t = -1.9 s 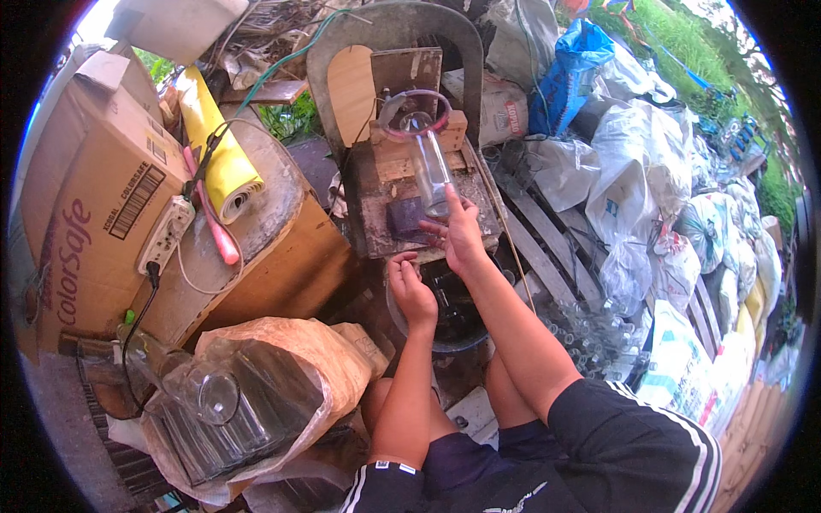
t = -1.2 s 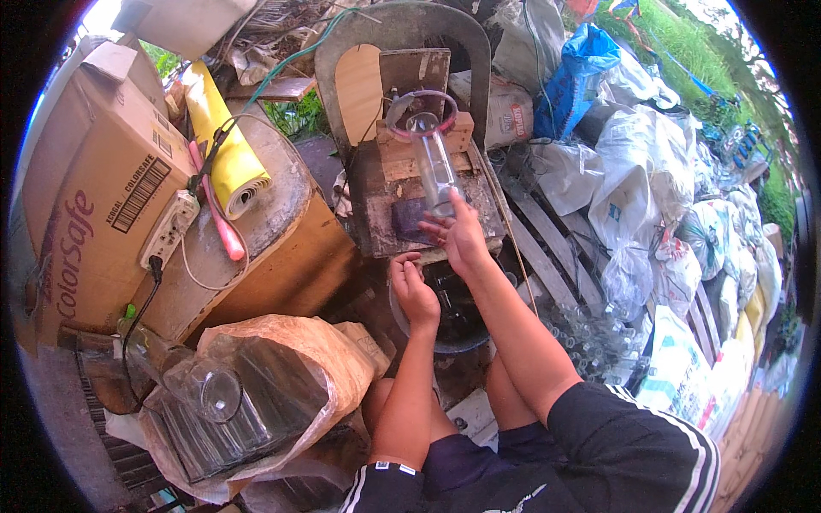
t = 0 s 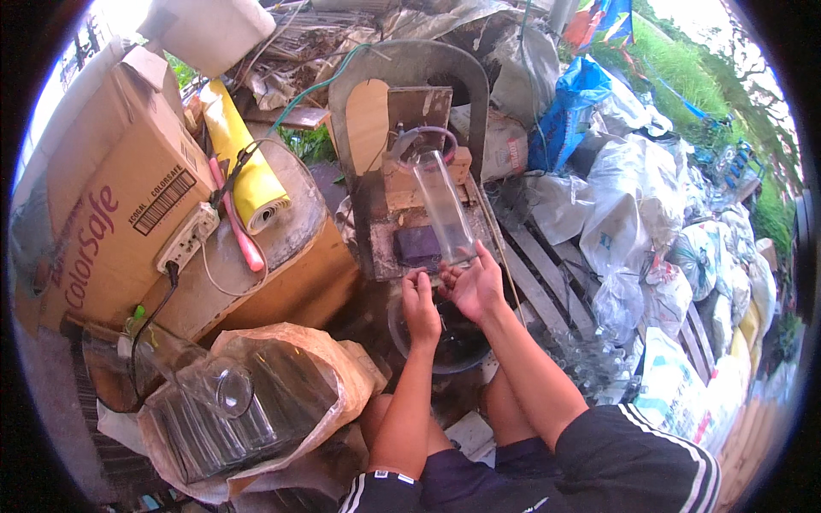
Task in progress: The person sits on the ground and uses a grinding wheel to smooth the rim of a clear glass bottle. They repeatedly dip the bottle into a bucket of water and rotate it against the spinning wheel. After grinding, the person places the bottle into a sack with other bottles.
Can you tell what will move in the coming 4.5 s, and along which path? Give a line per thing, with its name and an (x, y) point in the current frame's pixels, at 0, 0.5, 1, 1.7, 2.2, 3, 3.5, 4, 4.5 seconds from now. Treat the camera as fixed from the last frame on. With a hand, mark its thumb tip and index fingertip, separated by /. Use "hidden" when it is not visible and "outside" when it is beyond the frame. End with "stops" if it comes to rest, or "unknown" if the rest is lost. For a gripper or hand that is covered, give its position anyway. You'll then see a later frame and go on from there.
clear glass bottle body: (444, 209) (451, 248) (463, 255) (430, 326) (420, 333) (435, 334) (446, 354) (439, 346) (439, 320)
left hand: (422, 275)/(426, 270) (479, 285)/(454, 263) (481, 285)/(473, 270) (328, 307)/(361, 295) (328, 305)/(363, 291) (328, 303)/(361, 292) (319, 307)/(354, 294) (314, 311)/(345, 300) (315, 311)/(343, 305)
right hand: (479, 242)/(455, 247) (490, 289)/(486, 285) (485, 299)/(483, 273) (435, 337)/(451, 332) (422, 342)/(436, 339) (453, 341)/(447, 344) (483, 367)/(449, 365) (471, 356)/(453, 351) (453, 330)/(467, 315)

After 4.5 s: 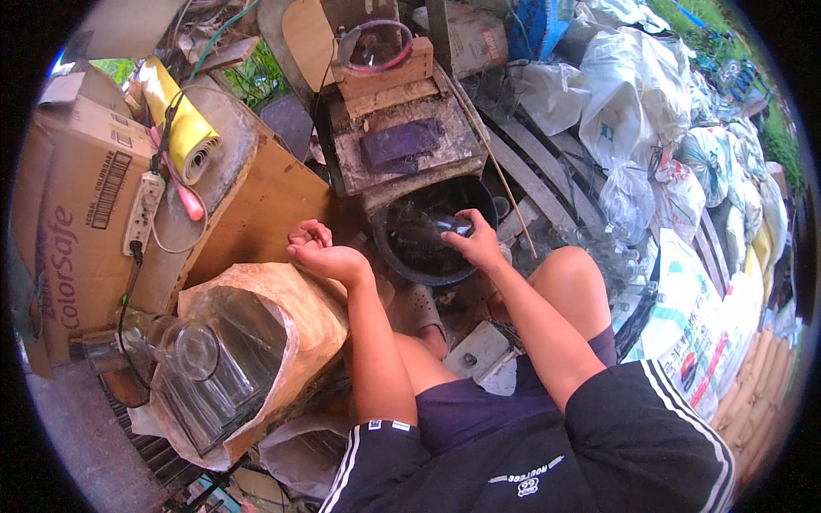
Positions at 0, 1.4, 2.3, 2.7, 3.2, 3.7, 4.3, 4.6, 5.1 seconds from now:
clear glass bottle body: (430, 227) (430, 240) (425, 228) (410, 194) (403, 183) (405, 198) (392, 186) (385, 207) (396, 239)
long thin wooden stick: (494, 163) (494, 163) (494, 163) (494, 163) (529, 98) (518, 56) (443, 25) (466, 104) (455, 124)
left hand: (285, 244)/(312, 230) (283, 243)/(314, 223) (435, 217)/(395, 208) (452, 206)/(399, 188) (446, 201)/(395, 179) (438, 209)/(396, 194) (433, 211)/(381, 187) (421, 211)/(378, 202) (415, 237)/(394, 240)
right hand: (445, 236)/(461, 218) (461, 238)/(461, 239) (470, 237)/(442, 239) (508, 168)/(533, 158) (589, 207)/(589, 207) (636, 93)/(643, 95) (543, 24)/(553, 24) (561, 149)/(563, 145) (520, 196)/(512, 204)

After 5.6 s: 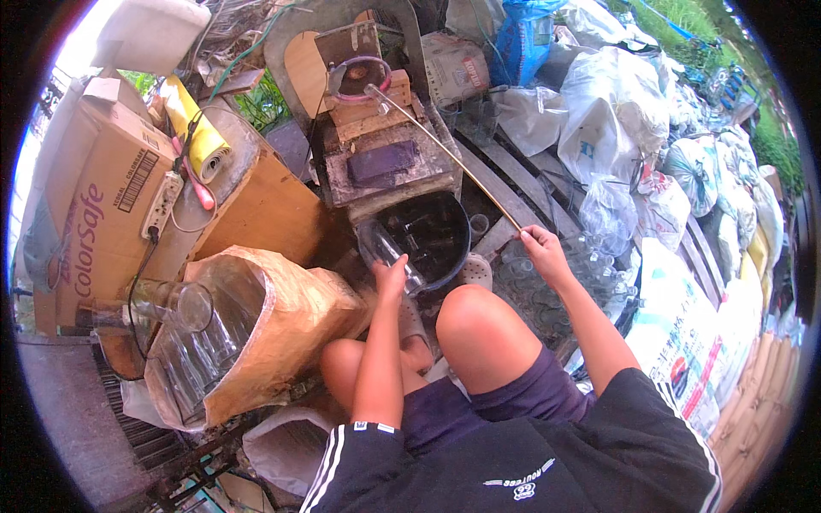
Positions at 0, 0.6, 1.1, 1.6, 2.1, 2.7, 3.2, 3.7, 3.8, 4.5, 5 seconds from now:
long thin wooden stick: (449, 159) (495, 224) (498, 252) (520, 263) (537, 185) (480, 138) (436, 133) (450, 158) stops
cut glass bottle neck: (377, 97) (408, 162) (428, 207) hidden hidden hidden hidden hidden hidden hidden hidden
clear glass bottle with neck: hidden hidden hidden hidden hidden hidden hidden hidden hidden (617, 216) (647, 216)
left hand: (404, 254)/(379, 257) (410, 244)/(379, 251) (405, 243)/(376, 243) (426, 277)/(394, 254) (424, 271)/(395, 253) (419, 275)/(397, 246) (414, 265)/(394, 239) (392, 288)/(386, 261) (393, 287)/(380, 258) (515, 267)/(496, 220) (628, 283)/(613, 216)
right hand: (521, 233)/(515, 239) (581, 295)/(576, 301) (571, 304)/(569, 308) (609, 312)/(607, 312) (605, 279)/(599, 283) (536, 219)/(534, 219) (465, 200)/(467, 192) (488, 221)/(497, 205) (534, 233)/(546, 217) (632, 210)/(635, 196) (717, 145)/(696, 100)

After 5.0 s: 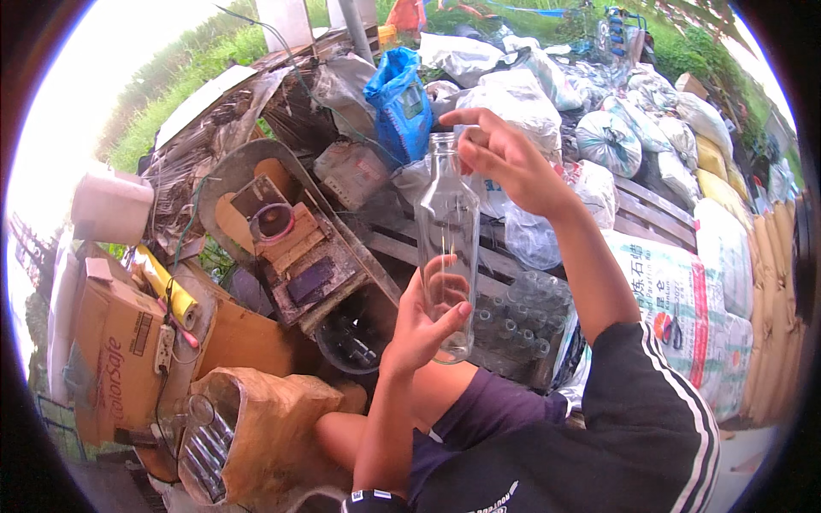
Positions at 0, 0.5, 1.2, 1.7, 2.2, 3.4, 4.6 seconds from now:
clear glass bottle with neck: (446, 250) (412, 263) (317, 261) (300, 243) (302, 247) stops
left hand: (472, 304)/(449, 257) (440, 305)/(413, 268) (309, 283)/(321, 272) (346, 323)/(345, 322) (349, 326)/(345, 322) (338, 394)/(332, 387) (232, 321)/(222, 301)
right hand: (456, 158)/(446, 127) (469, 182)/(481, 151) (342, 291)/(354, 258) (304, 257)/(325, 244) (312, 247)/(315, 259) (306, 259)/(325, 258) (306, 262)/(322, 265)

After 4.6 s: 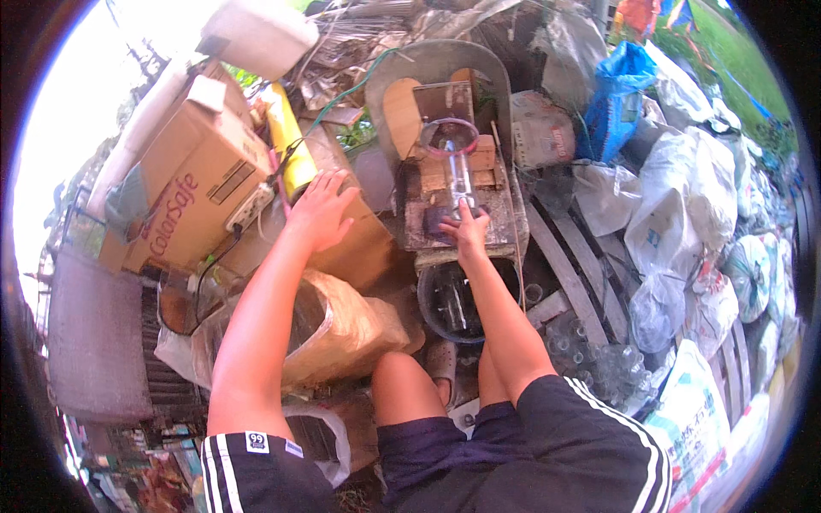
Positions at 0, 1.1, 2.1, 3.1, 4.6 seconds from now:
left hand: (350, 217)/(350, 190) (361, 203)/(361, 188) (356, 185)/(354, 175) stops

